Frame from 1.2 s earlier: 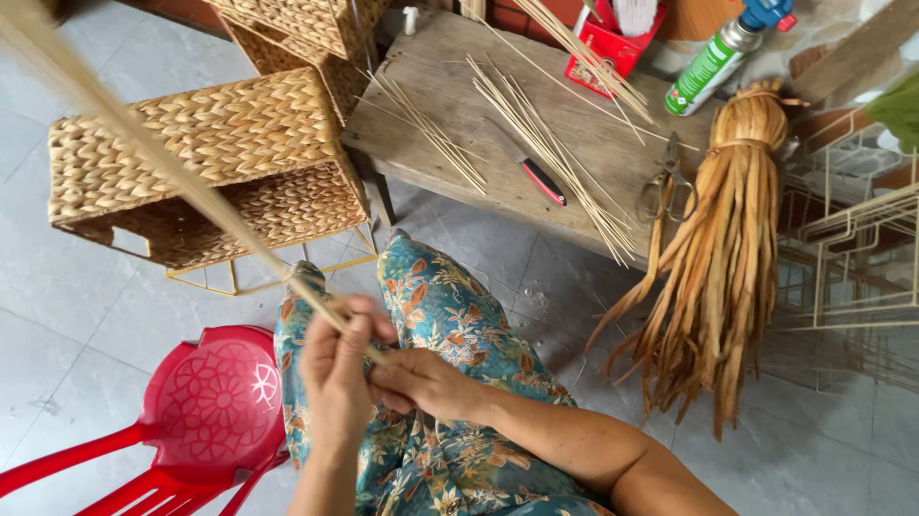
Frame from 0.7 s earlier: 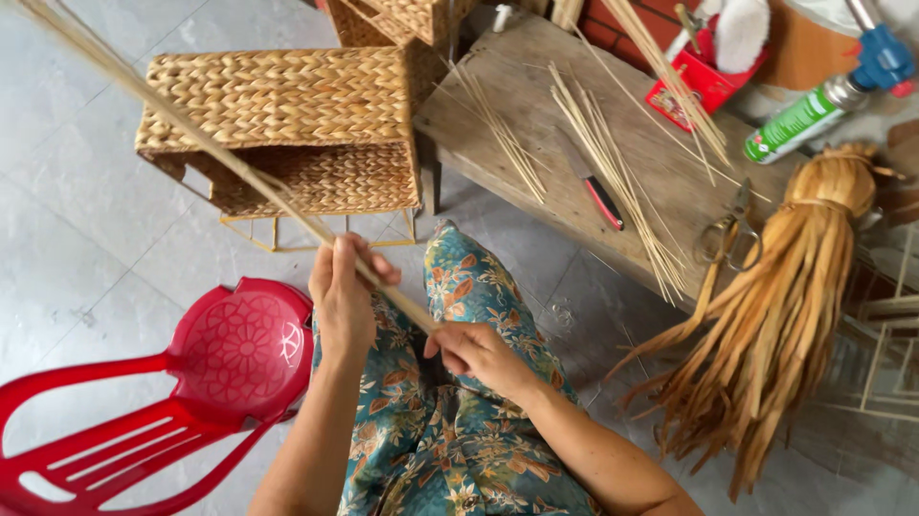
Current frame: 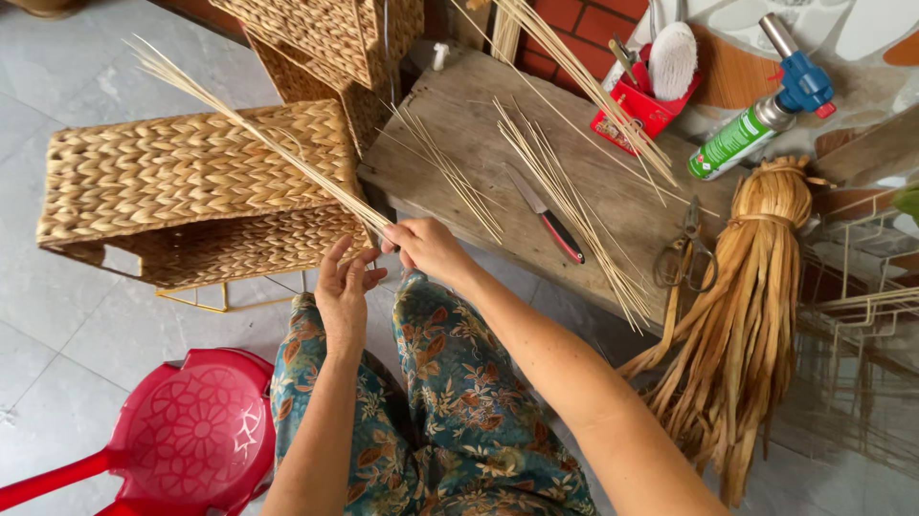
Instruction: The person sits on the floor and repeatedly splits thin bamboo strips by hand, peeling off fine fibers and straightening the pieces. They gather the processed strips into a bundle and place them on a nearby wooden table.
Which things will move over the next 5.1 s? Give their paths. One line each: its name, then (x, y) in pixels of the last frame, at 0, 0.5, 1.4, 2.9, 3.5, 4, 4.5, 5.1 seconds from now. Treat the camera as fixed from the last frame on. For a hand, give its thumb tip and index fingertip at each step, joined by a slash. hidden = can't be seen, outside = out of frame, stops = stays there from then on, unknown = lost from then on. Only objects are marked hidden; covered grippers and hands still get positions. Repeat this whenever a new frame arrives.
bundle of long bamboo strips: (266, 140) (245, 155) stops
single thin bamboo strip: (560, 115) (560, 115) outside (687, 268) (383, 444) outside (346, 443) (249, 477)
knife with red and black handle: (544, 214) (544, 214) (544, 214) (544, 214) (544, 214) (544, 214) (546, 220) (584, 249)
left hand: (358, 258)/(349, 236) (365, 253)/(366, 238) (334, 249)/(339, 241) outside outside outside/(193, 477) (496, 508)/(502, 477) (403, 438)/(396, 415)
right hand: (387, 227)/(389, 251) (509, 128)/(511, 116) (647, 53)/(642, 51) (779, 233)/(758, 227) (619, 316)/(597, 305) (596, 321)/(586, 316) (556, 249)/(561, 226) (563, 298)/(577, 271)

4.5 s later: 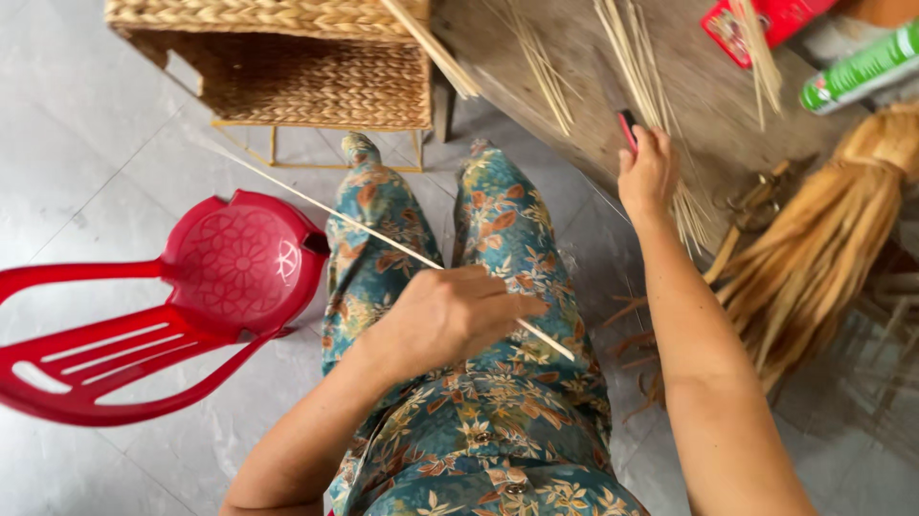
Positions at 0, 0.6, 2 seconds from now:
single thin bamboo strip: (388, 241) (288, 227) (278, 247)
knife with red and black handle: (623, 112) (663, 137) (492, 246)
left hand: (521, 335)/(536, 306) (451, 235)/(454, 197) (471, 261)/(483, 213)
right hand: (622, 151)/(637, 124) (622, 191)/(645, 167) (539, 292)/(510, 219)

